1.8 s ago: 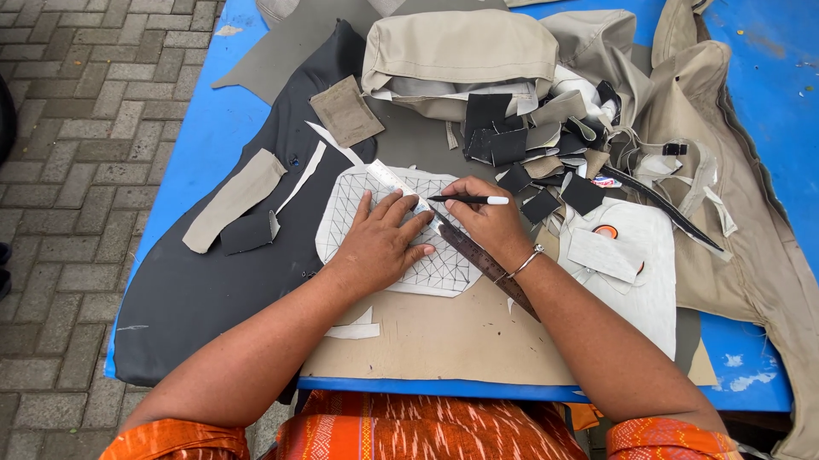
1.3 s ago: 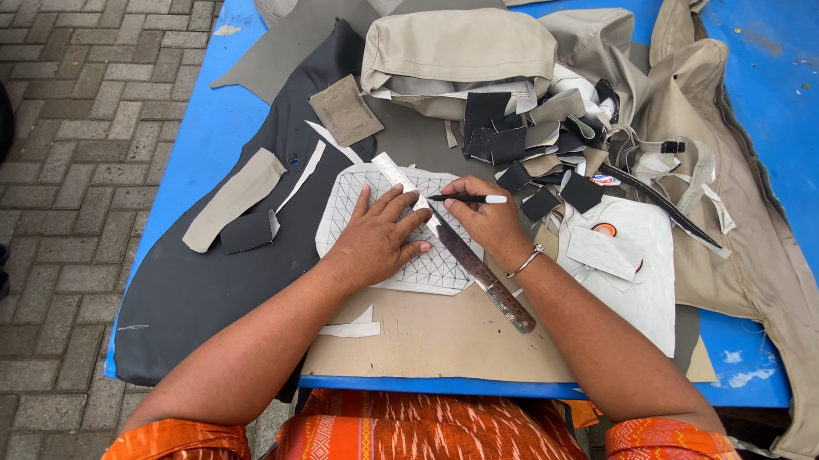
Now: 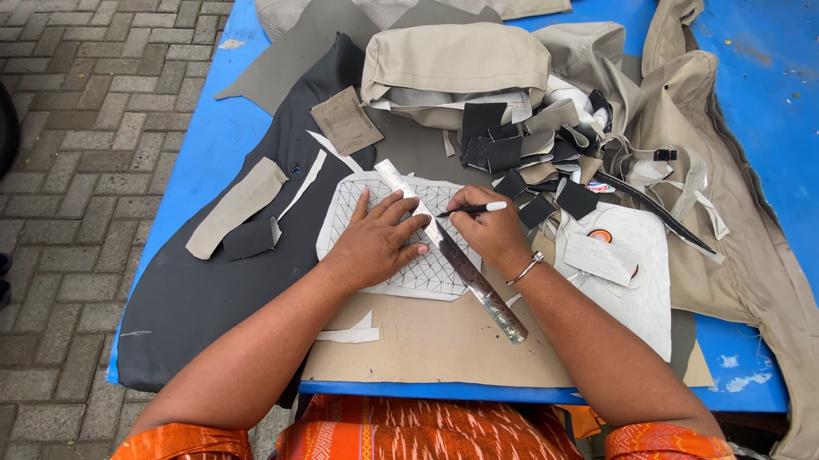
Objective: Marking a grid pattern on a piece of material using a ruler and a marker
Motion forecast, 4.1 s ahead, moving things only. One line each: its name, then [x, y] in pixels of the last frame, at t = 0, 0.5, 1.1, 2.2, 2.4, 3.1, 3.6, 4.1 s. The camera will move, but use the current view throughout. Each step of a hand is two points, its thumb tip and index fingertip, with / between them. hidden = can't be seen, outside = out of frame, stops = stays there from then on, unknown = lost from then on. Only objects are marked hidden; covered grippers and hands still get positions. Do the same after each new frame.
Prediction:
metal ruler: [449, 249] [436, 256] [433, 256] [438, 254] [437, 254] [419, 265] stops
black marker with white end: [472, 210] [459, 208] [450, 209] [454, 218] [461, 214] [438, 214] stops
left hand: [430, 248]/[427, 220] [418, 245]/[415, 223] [418, 246]/[416, 221] [418, 244]/[416, 220] [418, 244]/[415, 222] [406, 249]/[405, 228] [406, 248]/[406, 228] [413, 260]/[409, 232]
right hand: [454, 210]/[450, 208] [439, 207]/[438, 199] [435, 211]/[433, 201] [440, 216]/[437, 213] [445, 212]/[442, 207] [428, 213]/[420, 202] stops

